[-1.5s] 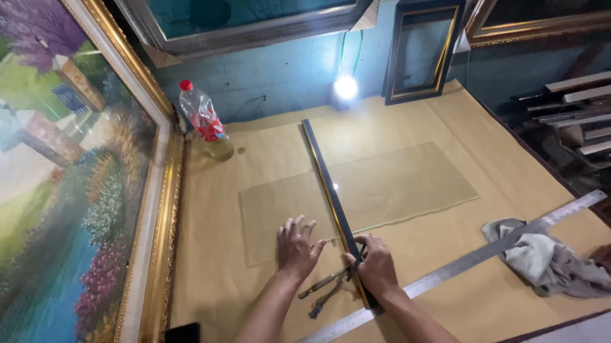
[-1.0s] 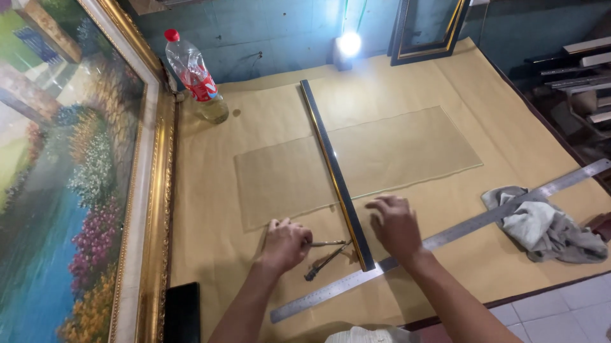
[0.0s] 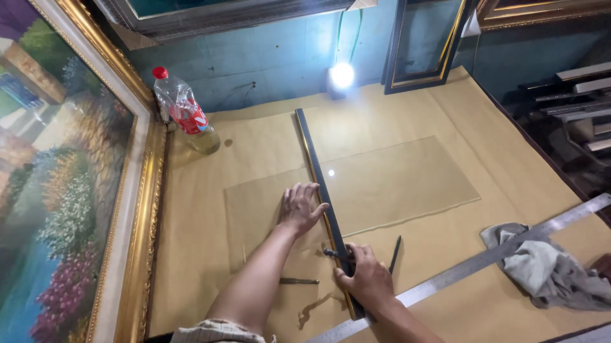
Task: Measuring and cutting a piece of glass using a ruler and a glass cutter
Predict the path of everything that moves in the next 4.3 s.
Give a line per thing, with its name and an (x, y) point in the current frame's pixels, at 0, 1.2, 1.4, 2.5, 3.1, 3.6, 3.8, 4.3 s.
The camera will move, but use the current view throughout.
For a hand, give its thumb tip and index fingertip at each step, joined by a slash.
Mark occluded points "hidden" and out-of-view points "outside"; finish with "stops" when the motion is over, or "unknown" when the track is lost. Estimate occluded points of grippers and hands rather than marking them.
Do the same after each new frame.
small dark oil brush: (340, 255) (342, 261) (343, 262) (345, 262) (344, 262) (343, 262) (341, 260) (368, 236)
left hand: (327, 206)/(318, 186) (332, 204)/(320, 176) (332, 204)/(320, 177) (334, 205)/(321, 177) (333, 206)/(320, 177) (333, 205)/(320, 177) (337, 207)/(319, 175) (338, 226)/(321, 177)
right hand: (337, 271)/(348, 246) (343, 271)/(351, 244) (343, 272)/(351, 245) (346, 274)/(353, 245) (346, 274)/(353, 245) (345, 273)/(352, 246) (345, 273)/(351, 245) (363, 248)/(367, 239)

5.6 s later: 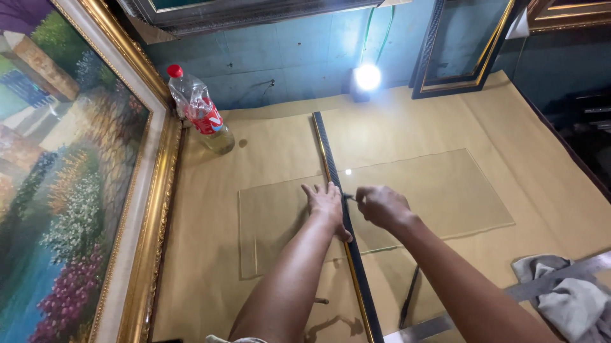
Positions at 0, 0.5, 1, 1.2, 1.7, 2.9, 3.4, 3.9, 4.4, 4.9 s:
metal glass cutter: (321, 300) (321, 300) (321, 300) (321, 300) (321, 300) (321, 300) (355, 291) (384, 244) (367, 252) (364, 261)
small dark oil brush: (356, 198) (389, 262) (365, 266) (375, 266) (361, 216) (412, 287) stops
right hand: (358, 202)/(356, 204) (391, 273)/(387, 263) (355, 288)/(364, 259) (373, 266)/(373, 257) (359, 220)/(356, 214) (341, 289)/(331, 284) (367, 291)/(365, 302) (388, 250)/(377, 253) (368, 251)/(363, 247) (368, 268)/(374, 270)

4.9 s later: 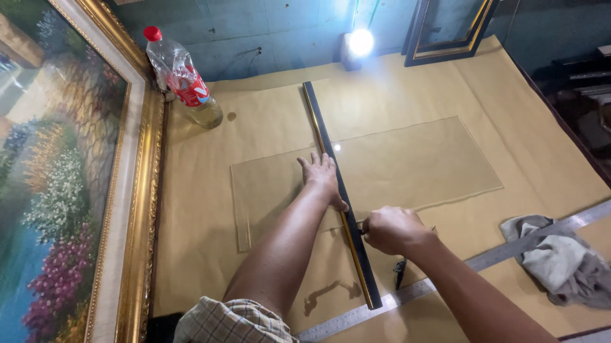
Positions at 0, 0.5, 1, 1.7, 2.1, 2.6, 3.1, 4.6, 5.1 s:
metal glass cutter: (364, 226) (360, 209) (331, 137) (368, 215) (343, 170) (334, 140) (333, 141) (357, 212) (381, 224)
right hand: (364, 235)/(370, 236) (360, 212)/(358, 214) (332, 137)/(335, 138) (371, 217)/(365, 221) (346, 170)/(344, 171) (335, 139)/(337, 142) (334, 140)/(337, 141) (358, 215)/(358, 216) (370, 236)/(379, 227)

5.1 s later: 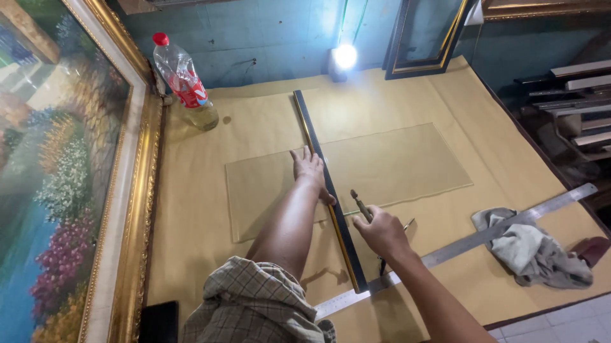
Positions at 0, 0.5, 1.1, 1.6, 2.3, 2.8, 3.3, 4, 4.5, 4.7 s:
black and gold frame strip: (328, 189) (337, 189) (343, 229) (346, 240) (350, 236) stops
metal glass cutter: (363, 209) (363, 205) (401, 206) (373, 208) (360, 217) stops
large clear glass sheet: (349, 178) (349, 178) (349, 178) (349, 178) (344, 172) (391, 161) (390, 160) (384, 162) stops
smaller clear glass piece: hidden hidden hidden hidden hidden (277, 194) (274, 195) (272, 192) (282, 168) (323, 161)
left hand: (335, 202)/(321, 162) (328, 205)/(311, 180) (327, 249)/(327, 230) (337, 259)/(331, 241) (333, 236)/(310, 217) (326, 236)/(299, 215) (272, 202)/(249, 199) (228, 198)/(210, 212) (240, 120)/(253, 143) (297, 97)/(311, 122)
right hand: (353, 217)/(362, 213) (348, 231)/(358, 222) (413, 231)/(417, 221) (382, 218)/(378, 211) (365, 221)/(361, 202) (365, 219)/(364, 199) (338, 186)/(335, 182) (321, 179)/(321, 176) (326, 169)/(323, 168) (347, 118)/(334, 133)

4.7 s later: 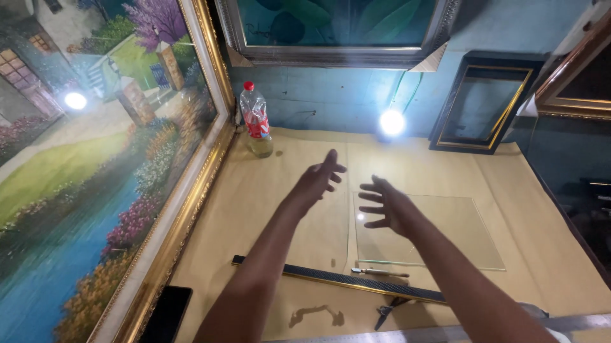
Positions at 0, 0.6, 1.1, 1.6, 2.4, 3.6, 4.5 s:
black and gold frame strip: (363, 284) (363, 284) hidden hidden hidden (349, 279) (361, 296)
large clear glass sheet: (424, 230) (424, 230) (424, 230) (424, 230) (424, 230) (422, 232) (388, 229)
smaller clear glass piece: (345, 205) (387, 205) (366, 114) (340, 109) (334, 109) hidden hidden
left hand: (333, 150)/(343, 171) (363, 200)/(366, 212) (351, 176)/(342, 166) (349, 177)/(339, 167) (351, 170)/(341, 176) (323, 251)/(315, 245) (332, 304)/(329, 280)
right hand: (373, 174)/(363, 186) (395, 171)/(395, 167) (384, 122)/(374, 105) (365, 77)/(355, 84) (350, 76)/(346, 77) (411, 249)/(409, 244) (365, 249)/(378, 230)

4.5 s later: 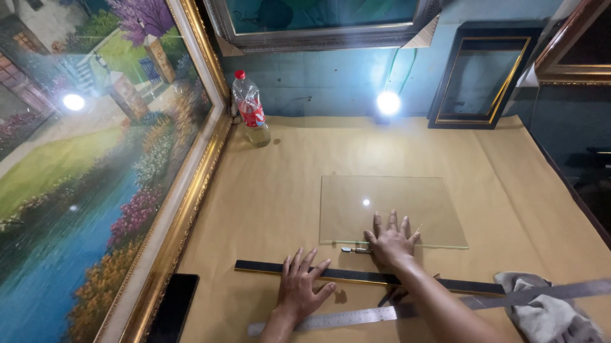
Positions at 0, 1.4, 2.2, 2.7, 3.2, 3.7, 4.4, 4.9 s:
black and gold frame strip: (368, 277) (368, 277) (368, 277) (368, 277) (368, 277) (368, 277) (357, 271) (357, 313)
long steel ruler: (458, 303) (450, 306) (454, 237) (468, 242) (459, 235) (453, 232) (457, 237) (457, 237)
large clear glass sheet: (389, 211) (378, 214) (378, 214) (362, 213) (355, 205) stops
left hand: (333, 285)/(330, 262) (357, 325)/(359, 310) (354, 259)/(347, 235) (334, 239)/(317, 223) (325, 234)/(309, 218) (308, 231)/(283, 224) (326, 280)/(321, 268) (322, 325)/(318, 307)
right hand: (364, 230)/(376, 211) (372, 312)/(366, 299) (427, 241)/(423, 223) (425, 241)/(421, 226) (418, 236)/(414, 222) (409, 240)/(406, 225) (427, 285)/(414, 265) (439, 326)/(425, 312)

